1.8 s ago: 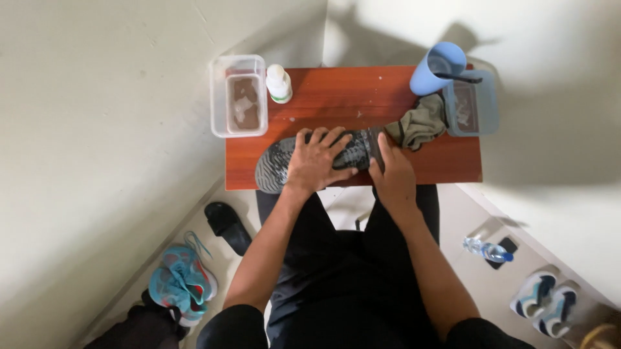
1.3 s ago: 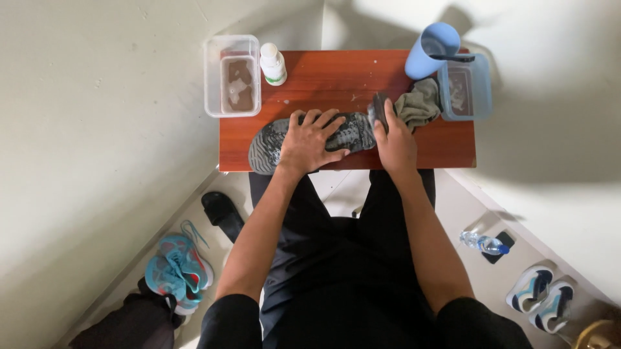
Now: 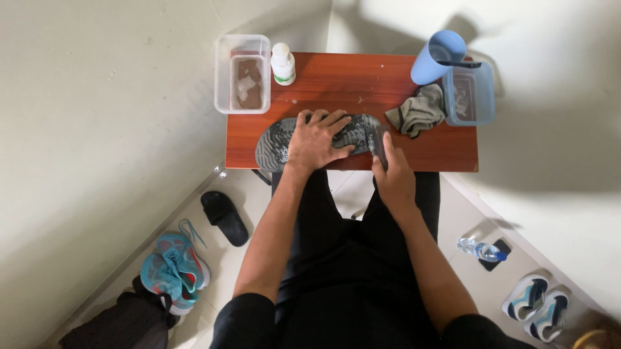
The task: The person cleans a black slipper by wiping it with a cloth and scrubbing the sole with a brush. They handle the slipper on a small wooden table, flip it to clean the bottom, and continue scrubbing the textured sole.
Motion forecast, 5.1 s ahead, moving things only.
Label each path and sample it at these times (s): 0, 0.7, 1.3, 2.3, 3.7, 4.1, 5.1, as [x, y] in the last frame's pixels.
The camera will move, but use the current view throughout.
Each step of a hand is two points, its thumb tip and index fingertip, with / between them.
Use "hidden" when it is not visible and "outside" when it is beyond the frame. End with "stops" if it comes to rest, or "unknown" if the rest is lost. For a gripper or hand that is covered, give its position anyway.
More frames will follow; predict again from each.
dark scrubbing brush: [380, 146] [372, 133] [374, 135] [376, 133] [374, 147] [371, 129] [373, 127]
right hand: [376, 158]/[387, 133] [370, 144]/[378, 119] [371, 146]/[379, 120] [372, 147]/[381, 121] [371, 160]/[379, 134] [368, 142]/[376, 115] [370, 141]/[378, 114]

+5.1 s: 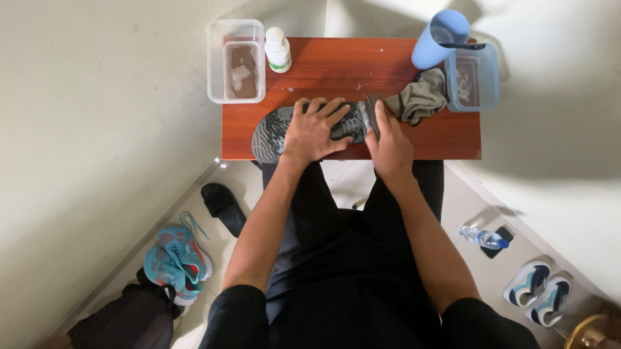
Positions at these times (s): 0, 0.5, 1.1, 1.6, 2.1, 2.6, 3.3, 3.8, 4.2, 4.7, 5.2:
dark scrubbing brush: [373, 115] [386, 130] [384, 129] [374, 138] [366, 117] [365, 93] [386, 106] [363, 94] [377, 134] [373, 136] [363, 113]
right hand: [370, 130]/[379, 101] [381, 143]/[392, 116] [378, 141]/[390, 115] [370, 152]/[380, 125] [361, 131]/[370, 104] [364, 108]/[370, 82] [382, 118]/[394, 93] [361, 106]/[367, 81] [373, 147]/[381, 121] [369, 151]/[378, 123] [360, 128]/[366, 99]

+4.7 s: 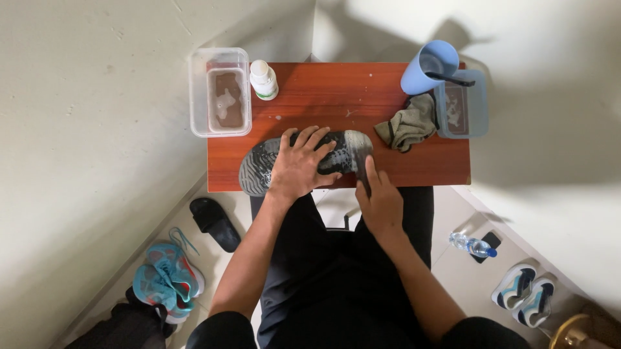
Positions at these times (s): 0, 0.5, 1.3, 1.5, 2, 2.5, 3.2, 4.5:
dark scrubbing brush: [363, 170] [352, 147] [358, 170] [354, 141] [372, 153] [373, 134] [351, 152] [352, 133]
right hand: [359, 184]/[368, 157] [349, 162]/[355, 133] [353, 184]/[361, 158] [352, 155]/[360, 129] [367, 166]/[377, 141] [369, 147]/[377, 122] [349, 167]/[357, 140] [350, 148]/[356, 122]

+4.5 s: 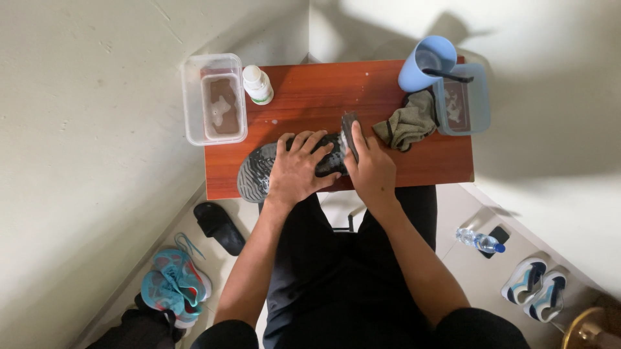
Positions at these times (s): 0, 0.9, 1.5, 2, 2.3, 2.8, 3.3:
dark scrubbing brush: [350, 135] [349, 141] [355, 155] [360, 154] [362, 154] [371, 160] [374, 138]
right hand: [349, 151]/[354, 123] [350, 155]/[353, 129] [355, 168]/[359, 141] [360, 165]/[365, 138] [360, 167]/[366, 139] [368, 175]/[377, 146] [372, 149]/[382, 123]

